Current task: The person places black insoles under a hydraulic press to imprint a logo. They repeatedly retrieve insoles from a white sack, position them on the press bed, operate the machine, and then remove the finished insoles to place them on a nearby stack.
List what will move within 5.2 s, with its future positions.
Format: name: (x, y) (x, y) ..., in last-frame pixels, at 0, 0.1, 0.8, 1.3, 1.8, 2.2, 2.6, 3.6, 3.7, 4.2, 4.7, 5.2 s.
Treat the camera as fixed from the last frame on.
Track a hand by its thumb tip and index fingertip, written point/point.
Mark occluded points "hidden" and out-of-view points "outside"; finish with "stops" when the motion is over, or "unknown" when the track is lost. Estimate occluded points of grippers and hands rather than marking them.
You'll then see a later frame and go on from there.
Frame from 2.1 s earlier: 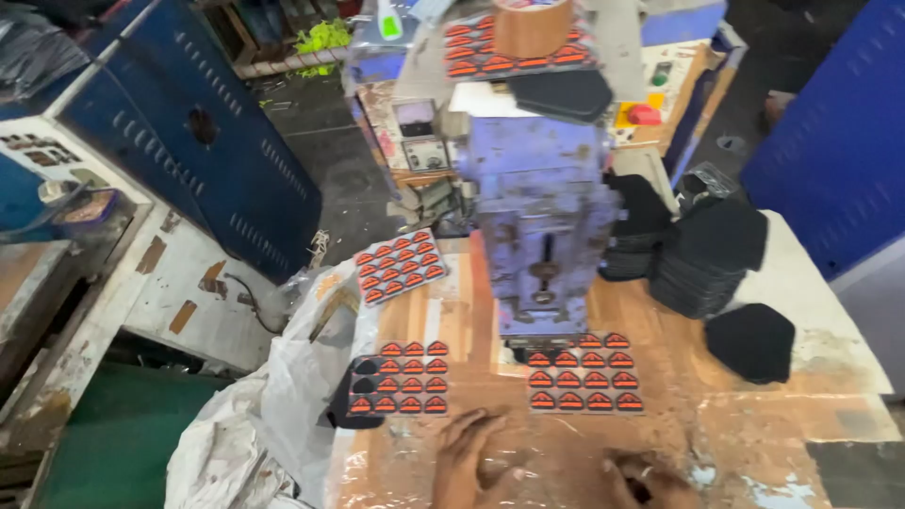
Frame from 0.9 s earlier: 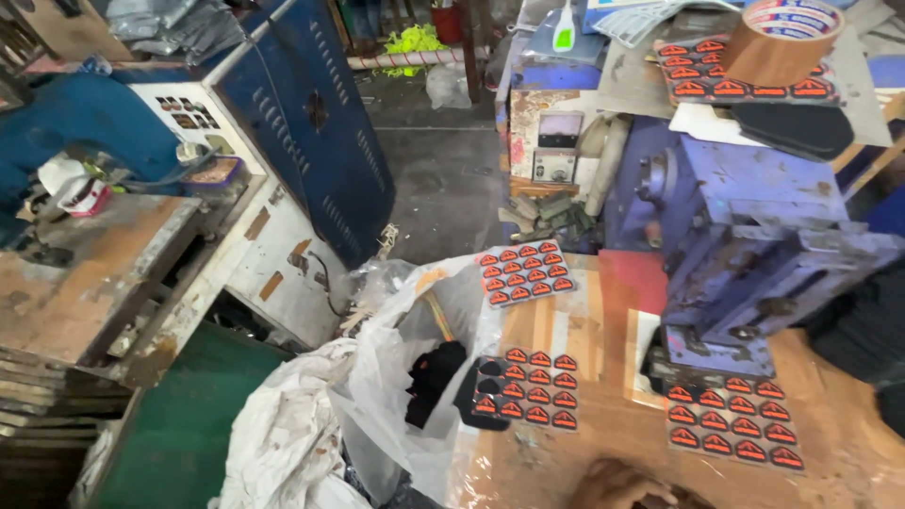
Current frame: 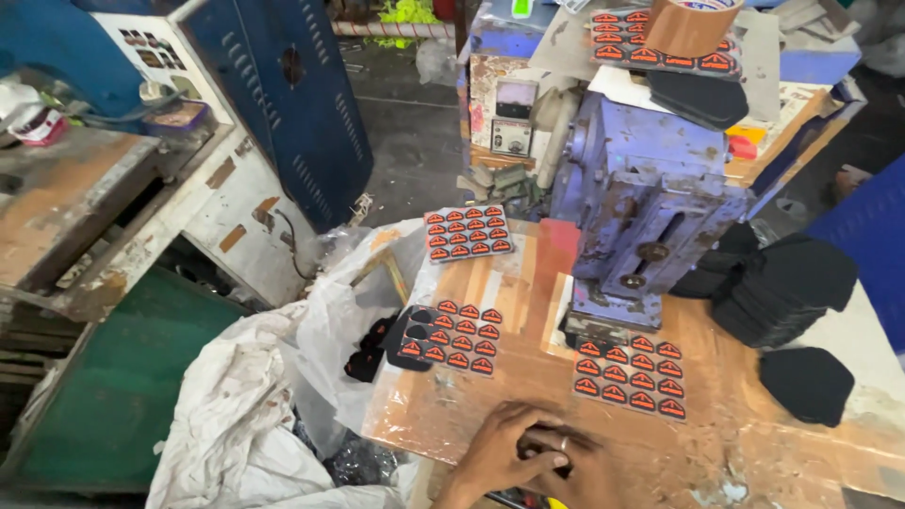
clear sheet of orange logos: (452, 338) (452, 338) (448, 336) (461, 365) (567, 373) (626, 412) (681, 445) (743, 479) (743, 479) (743, 479) (743, 479) outside
clear sheet of orange logos: (629, 375) (629, 375) (629, 375) (629, 375) (629, 375) (629, 375) (629, 375) (544, 401) (508, 411) (443, 360) stops
black insole piece: (410, 339) (410, 339) (405, 335) (434, 389) (518, 374) (519, 387) (328, 311) hidden hidden hidden hidden hidden
black insole piece: hidden hidden hidden hidden hidden hidden hidden (525, 340) (489, 347) (426, 315) stops
black insole piece: hidden hidden hidden hidden hidden hidden hidden (791, 377) (792, 379) (577, 336) (585, 341) (585, 339)
left hand: (561, 460)/(557, 422) (559, 459)/(555, 423) (415, 333)/(368, 296) (442, 396)/(432, 371) (527, 394)/(514, 321) (522, 428)/(509, 329) (328, 309)/(300, 294) (512, 370)/(504, 343) (476, 371)/(467, 360) (555, 361)/(545, 309) (564, 376)/(565, 338) (559, 374)/(561, 336)
right hand: (536, 469)/(528, 439) (540, 463)/(530, 436) (636, 446)/(638, 431) (586, 439)/(607, 393) (579, 434)/(593, 422) (636, 459)/(645, 444) (726, 468)/(726, 456) (790, 412)/(804, 401) (811, 402)/(819, 403) (578, 390)/(600, 343) (591, 384)/(603, 350) outside

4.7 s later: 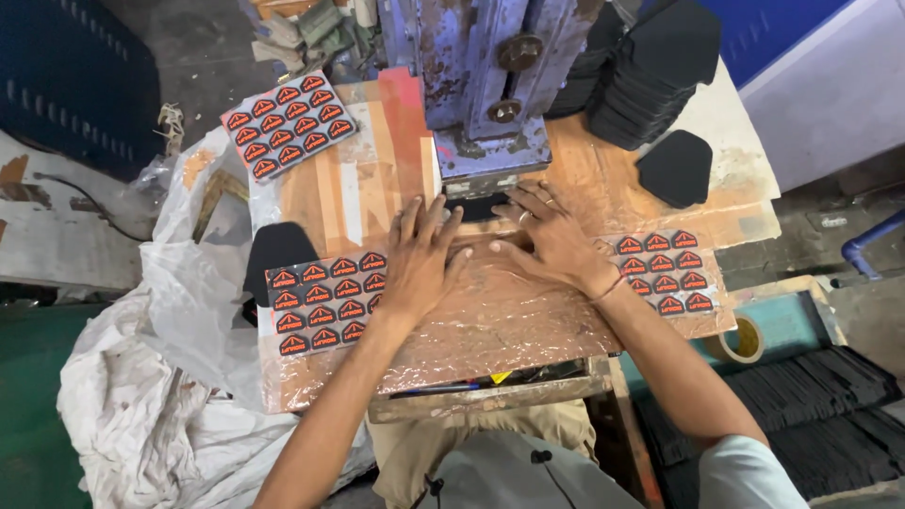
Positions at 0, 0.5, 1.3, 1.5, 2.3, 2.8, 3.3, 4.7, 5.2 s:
clear sheet of orange logos: (651, 274) (703, 291) (496, 224) (494, 221) (497, 223) (496, 218) (495, 236) stops
clear sheet of orange logos: (330, 303) (330, 303) (330, 303) (330, 303) (330, 303) (330, 303) (315, 319) (605, 260) (635, 276)
black insole piece: (280, 263) (280, 263) (280, 263) (280, 263) (280, 263) (280, 263) (241, 305) (256, 279) hidden
black insole piece: (478, 205) (477, 203) (471, 204) (471, 204) (471, 204) (471, 204) (471, 204) (471, 204) (442, 198)
left hand: (468, 250)/(456, 210) (463, 251)/(451, 210) (445, 248)/(452, 211) (445, 247)/(455, 213) (445, 248)/(458, 214) (444, 247)/(453, 213) (260, 331)/(234, 335) (253, 287)/(215, 251) (489, 245)/(477, 226)
right hand: (497, 248)/(499, 207) (749, 294)/(757, 295) (534, 218)/(543, 176) (533, 214)/(540, 169) (535, 214)/(540, 170) (535, 217)/(541, 169) (543, 305)/(545, 267) (646, 235)/(670, 211) (663, 242)/(655, 232)

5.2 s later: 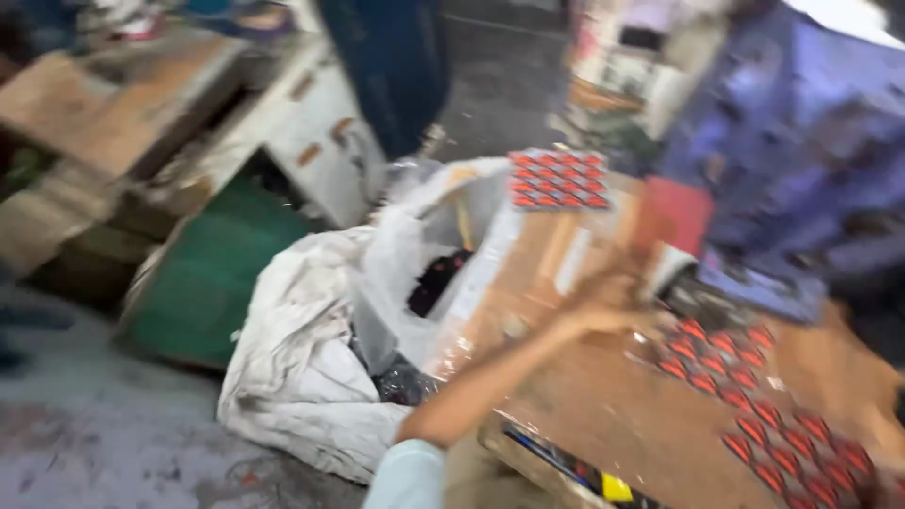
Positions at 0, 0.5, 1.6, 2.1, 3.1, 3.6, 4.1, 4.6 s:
clear sheet of orange logos: (704, 356) (637, 317) (508, 287) (493, 282) stops
clear sheet of orange logos: (792, 455) (792, 455) (792, 455) (792, 455) (876, 477) (726, 301) stops
black insole piece: (656, 265) (631, 247) (506, 235) (492, 236) stops
black insole piece: hidden hidden (687, 354) (687, 284) stops
left hand: (668, 331)/(658, 307) (625, 291)/(607, 223) (495, 260)/(469, 207) (646, 318)/(656, 269) (643, 321)/(656, 282) (642, 311)/(655, 279) (653, 319)/(663, 280) (653, 316)/(664, 280)
right hand: (893, 443)/(880, 427) (858, 422)/(899, 403) (641, 436)/(687, 391) (678, 337)/(712, 290) outside (765, 306)/(772, 290) (768, 306)/(780, 291) (771, 306)/(784, 291)

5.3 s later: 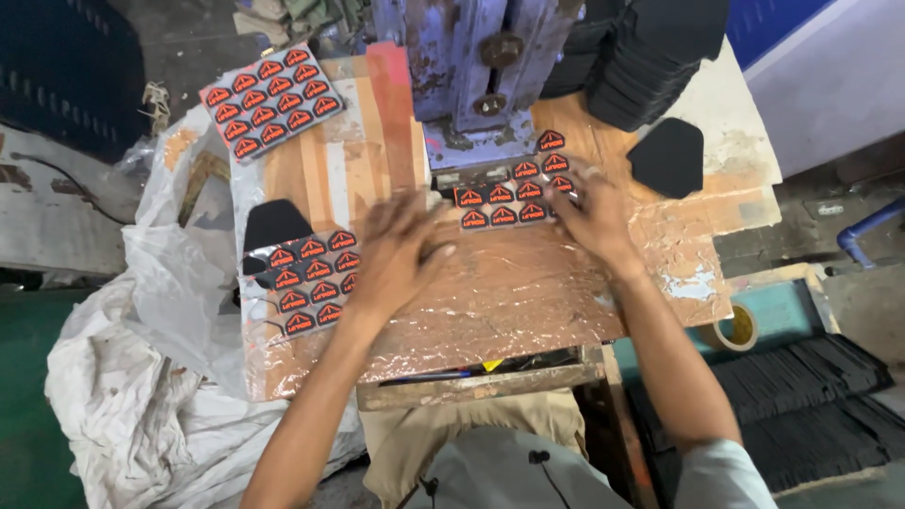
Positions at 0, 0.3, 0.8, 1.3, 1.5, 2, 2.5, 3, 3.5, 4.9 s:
clear sheet of orange logos: (304, 286) (283, 320) (466, 291) (566, 284) (582, 259) (629, 272) (640, 265) (640, 265) (640, 265) (491, 196)
clear sheet of orange logos: (513, 187) (513, 193) (513, 193) (513, 193) (513, 193) (513, 193) (486, 211) (308, 285) stops
black insole piece: (276, 239) (235, 273) (426, 249) (393, 264) (162, 282) hidden hidden hidden hidden hidden
black insole piece: (467, 192) (467, 192) (467, 192) (467, 192) (467, 192) (467, 192) (419, 177) (247, 268) (250, 260) (250, 260)
black insole piece: hidden hidden hidden hidden hidden hidden (664, 156) (470, 205) (468, 185) (461, 184)
left hand: (451, 243)/(436, 199) (260, 298)/(229, 284) (438, 244)/(436, 244) (401, 266)/(376, 221) (150, 287)/(114, 281) (434, 209)/(386, 152) (448, 212)/(433, 170) (350, 252)/(329, 225) (462, 238)/(451, 192) (462, 240)/(443, 193)
right hand: (545, 190)/(548, 163) (594, 267)/(596, 244) (479, 253)/(479, 242) (598, 247)/(595, 245) (626, 235)/(635, 215) (658, 233)/(668, 212) (680, 187)/(684, 171) (482, 280)/(492, 215) (490, 229)/(490, 190) (536, 179)/(535, 156)

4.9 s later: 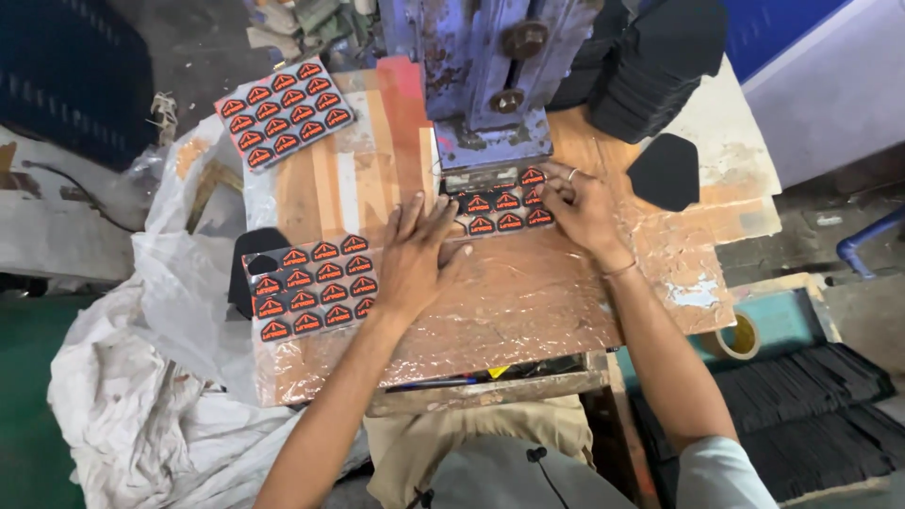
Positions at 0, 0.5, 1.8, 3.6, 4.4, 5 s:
clear sheet of orange logos: (496, 205) (499, 206) (497, 189) (497, 189) (386, 283) (352, 311)
clear sheet of orange logos: (312, 288) (312, 288) (347, 309) (616, 233) (614, 245) (607, 248)
black insole piece: (257, 269) (257, 269) (299, 298) hidden hidden hidden
black insole piece: (478, 199) (478, 199) (478, 199) (478, 199) (348, 249) (329, 261)
left hand: (468, 248)/(450, 201) (471, 246)/(454, 201) (326, 311)/(288, 277) (459, 186)/(404, 131) (373, 268)/(333, 224) (195, 287)/(267, 203)
right hand: (541, 189)/(541, 167) (543, 191)/(544, 164) (517, 289)/(514, 253) (652, 215)/(667, 204) (652, 230)/(676, 216) (645, 232)/(668, 214)

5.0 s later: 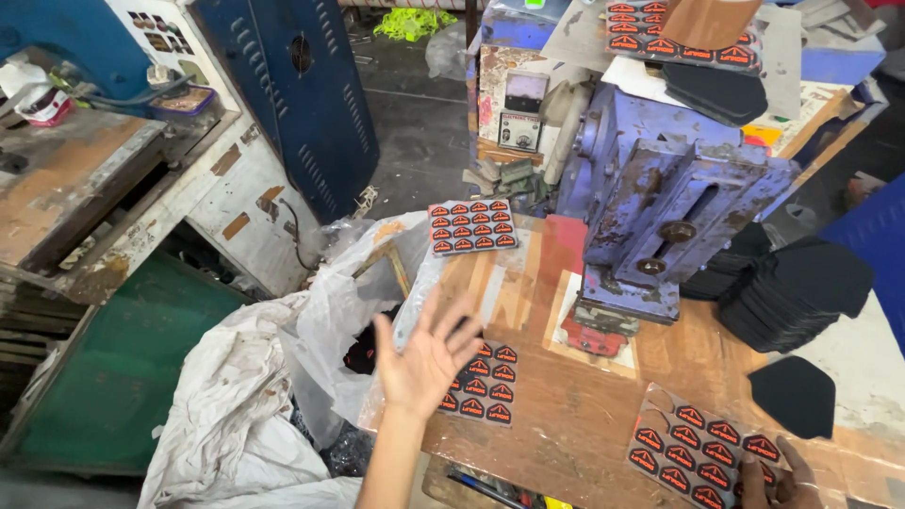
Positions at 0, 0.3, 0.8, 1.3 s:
left hand: (377, 316)/(438, 282) (274, 343)/(403, 241) (348, 300)/(437, 247) (487, 311)/(572, 294)

